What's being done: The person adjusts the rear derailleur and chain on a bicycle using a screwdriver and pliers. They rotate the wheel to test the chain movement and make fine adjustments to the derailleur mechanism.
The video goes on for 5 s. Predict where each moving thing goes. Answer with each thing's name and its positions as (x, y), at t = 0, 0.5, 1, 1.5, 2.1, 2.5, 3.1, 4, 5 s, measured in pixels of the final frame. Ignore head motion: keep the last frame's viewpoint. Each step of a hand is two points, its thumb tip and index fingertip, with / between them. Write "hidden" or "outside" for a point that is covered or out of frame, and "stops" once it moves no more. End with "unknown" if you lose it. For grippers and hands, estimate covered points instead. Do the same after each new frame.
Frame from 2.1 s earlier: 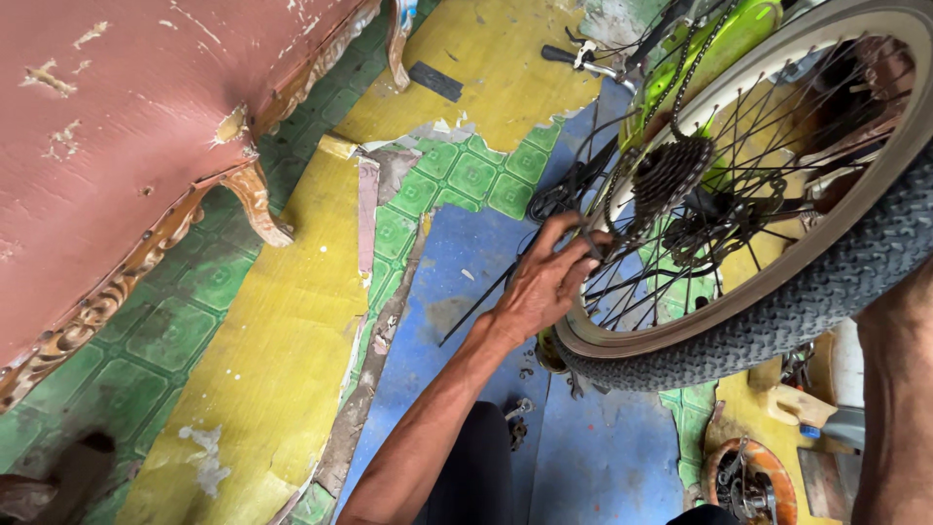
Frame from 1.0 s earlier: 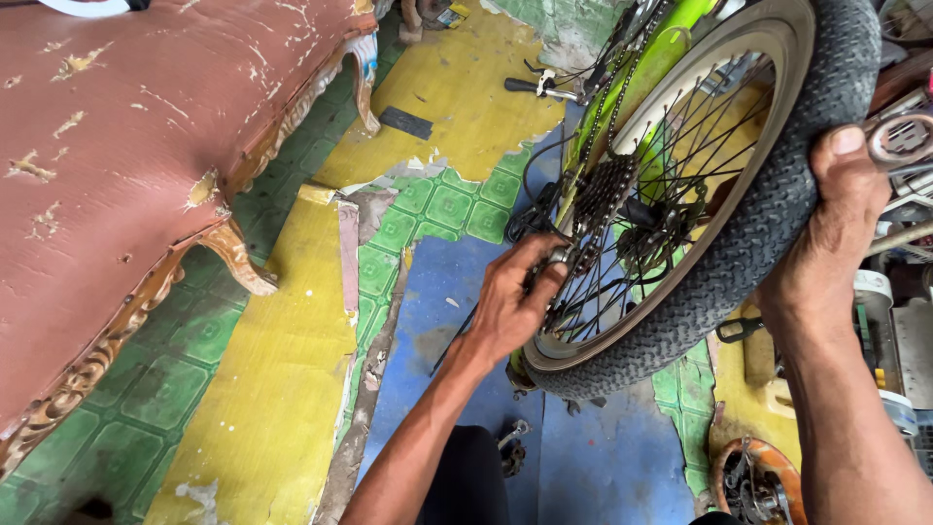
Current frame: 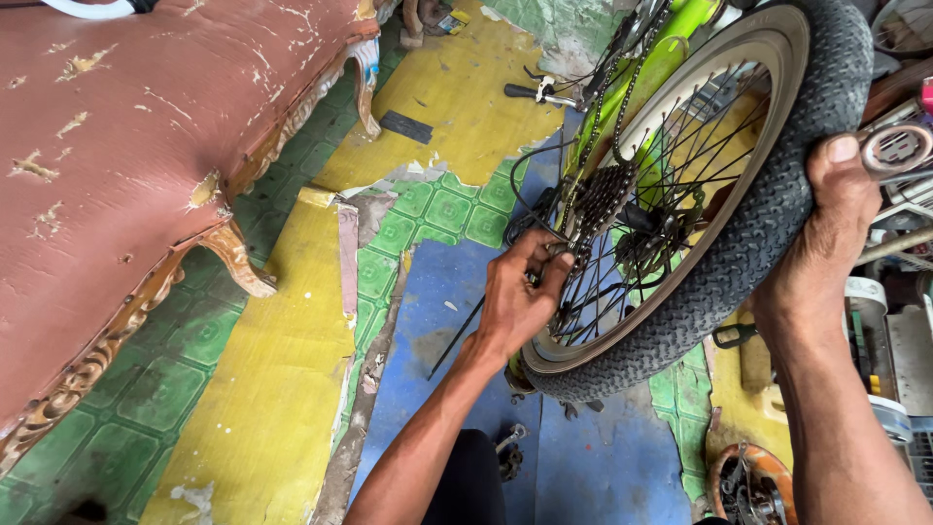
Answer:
silver ring wrench: (897, 150) (903, 144) (920, 142) outside outside (665, 435) (623, 462) (617, 457) (580, 460)
rear derailleur: (551, 257) (558, 225) (556, 218) (559, 231) (552, 243) (546, 253) (543, 249) (506, 251) (549, 267)
left hand: (565, 260)/(563, 246) (566, 219)/(564, 217) (570, 211)/(563, 215) (573, 226)/(568, 228) (569, 231)/(567, 231) (576, 230)/(581, 229) (557, 238)/(558, 235) (518, 230)/(518, 223) (569, 271)/(561, 258)
right hand: (841, 157)/(776, 158) (840, 150)/(772, 156) (836, 158)/(779, 152) (847, 146)/(805, 142) (855, 198)/(813, 203) (652, 361)/(631, 379) (610, 434)/(610, 432) (607, 429)/(607, 430) (639, 364)/(642, 350)

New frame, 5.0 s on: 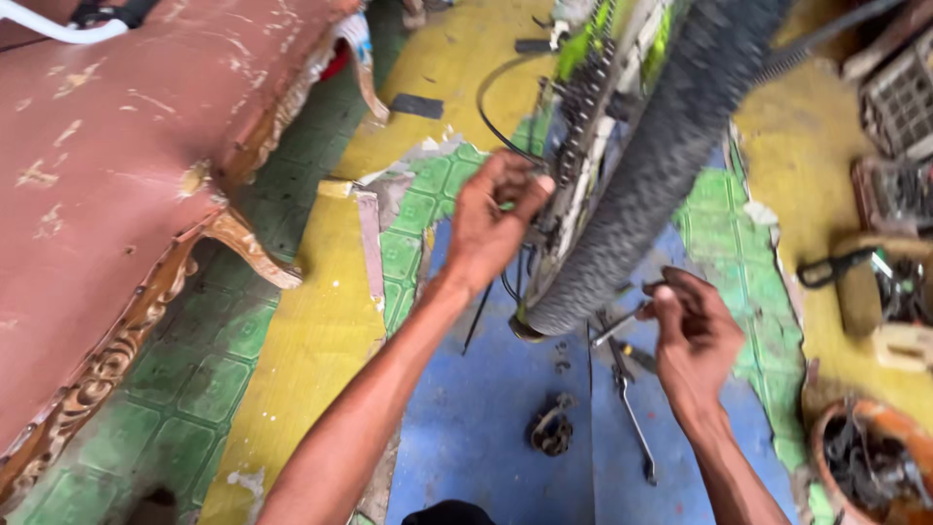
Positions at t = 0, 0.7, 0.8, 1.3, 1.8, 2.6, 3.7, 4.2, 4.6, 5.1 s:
silver ring wrench: (636, 426) (636, 426) (636, 426) (642, 416) (566, 377) (548, 394) stops
dark open-end wrench: (618, 362) (618, 362) (618, 362) (618, 362) (618, 362) (616, 346) (480, 381) stops
rear derailleur: (534, 190) (531, 199) (535, 199) (538, 200) (542, 201) (542, 201) (542, 201) (531, 208) (519, 220) (521, 211)
left hand: (549, 184)/(538, 172) (539, 210)/(520, 170) (544, 214)/(520, 171) (521, 242)/(502, 199) (464, 306)/(443, 278) (469, 323)/(460, 313) (476, 209)/(473, 192) (499, 225)/(501, 209) (510, 244)/(496, 215) (504, 239)/(491, 190)
right hand: (662, 292)/(666, 275) (647, 298)/(656, 277) (676, 272)/(680, 259) (635, 423)/(650, 407) (576, 373)/(576, 373) (623, 357)/(619, 357) (671, 268)/(670, 254) (635, 298)/(637, 307) (632, 298)/(632, 313) (586, 269)/(579, 247)

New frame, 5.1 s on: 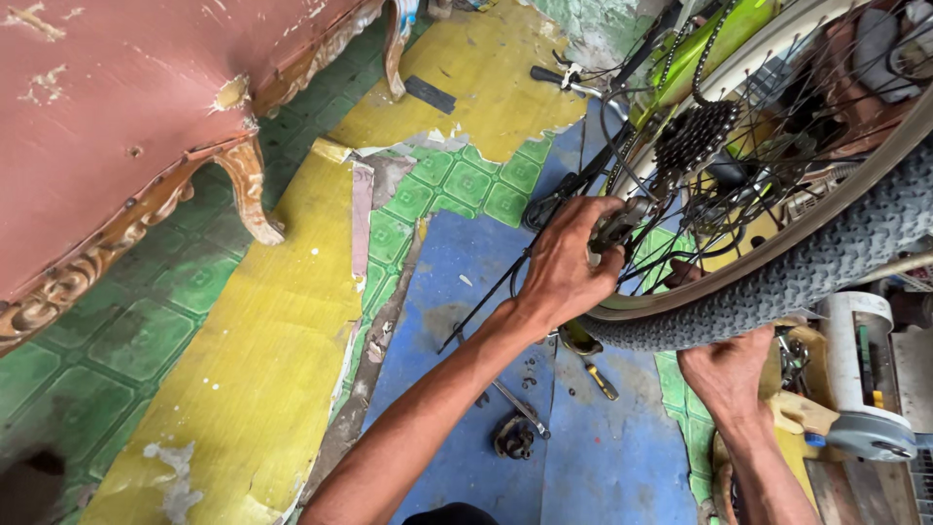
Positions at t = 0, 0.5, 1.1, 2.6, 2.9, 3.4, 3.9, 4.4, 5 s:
rear derailleur: (620, 227) (623, 223) (621, 211) (696, 120) (696, 120) (680, 131) (664, 152) (662, 165) (684, 154)
left hand: (611, 250)/(613, 200) (617, 236)/(610, 209) (621, 200)/(619, 213) (684, 142)/(692, 140) (690, 138)/(685, 138) (663, 152)/(667, 150) (642, 173)/(640, 159) (642, 186)/(634, 168) (665, 173)/(667, 152)
right hand: (682, 295)/(680, 274) (655, 308)/(658, 276) (690, 324)/(694, 324) (810, 104)/(783, 99) (800, 89)/(783, 87) (781, 119)/(716, 92) (759, 149)/(732, 96) (742, 150)/(697, 124) (754, 140)/(735, 119)

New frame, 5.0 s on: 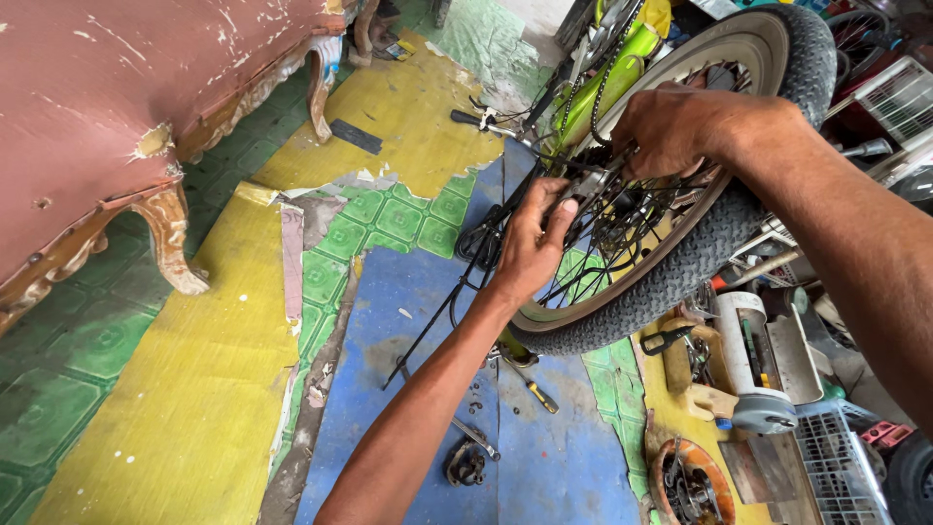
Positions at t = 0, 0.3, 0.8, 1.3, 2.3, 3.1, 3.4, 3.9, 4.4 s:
rear derailleur: (586, 187) (592, 184) (592, 189) (575, 183) (568, 192) stops
left hand: (572, 203)/(572, 185) (583, 209)/(583, 193) (581, 209)/(574, 193) (565, 206)/(565, 192) (555, 215)/(556, 203) (553, 214)/(559, 199) (548, 213)/(555, 201) (616, 231)/(567, 178) (595, 211)/(576, 198)
right hand: (634, 174)/(620, 158) (638, 173)/(649, 167) (653, 166)/(623, 155) (640, 180)/(597, 155) (619, 186)/(593, 165) (626, 169)/(592, 170) (622, 187)/(599, 176) (602, 186)/(625, 190) (615, 182)/(623, 183)

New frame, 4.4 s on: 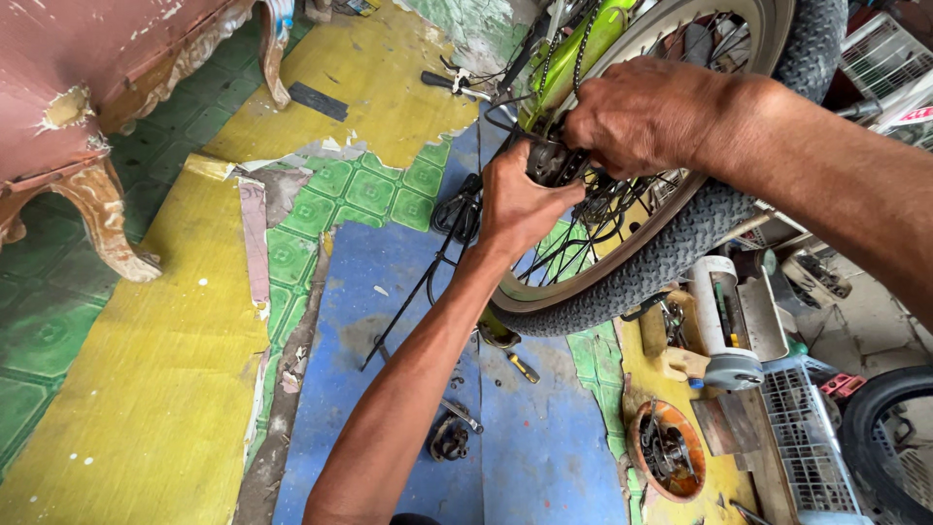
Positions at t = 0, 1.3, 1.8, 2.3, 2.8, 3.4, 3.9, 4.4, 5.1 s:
rear derailleur: (551, 160) (563, 163) (557, 172) (563, 171) (564, 170) (568, 169) (572, 163) stops
left hand: (578, 183)/(558, 168) (580, 195)/(568, 145) (577, 199)/(563, 176) (587, 198)/(565, 171) (585, 193)/(564, 168) (595, 186)/(572, 165) (601, 179)/(577, 151) stops
right hand: (601, 150)/(609, 151) (610, 157)/(591, 134) (620, 141)/(589, 138) (614, 135)/(590, 134) (609, 138)/(604, 128) (598, 142)/(607, 122) (606, 147)/(599, 128) (611, 149)/(599, 122) (602, 147)/(603, 127)

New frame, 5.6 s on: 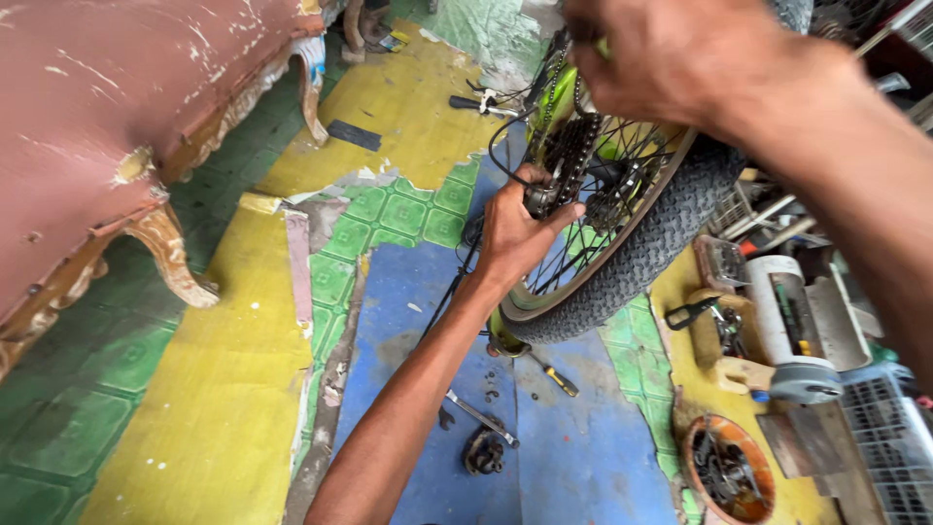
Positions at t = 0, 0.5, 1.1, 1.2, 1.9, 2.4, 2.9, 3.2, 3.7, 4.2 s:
rear derailleur: (544, 194) (530, 210) (537, 202) (537, 202) (537, 202) (537, 202) (537, 202) (537, 202) hidden hidden
left hand: (578, 211)/(552, 190) (561, 228)/(528, 182) (523, 265)/(505, 227) (520, 267)/(504, 235) (492, 288)/(484, 283) (480, 244)/(465, 259) (587, 142)/(540, 183) (704, 9)/(633, 64) outside outside

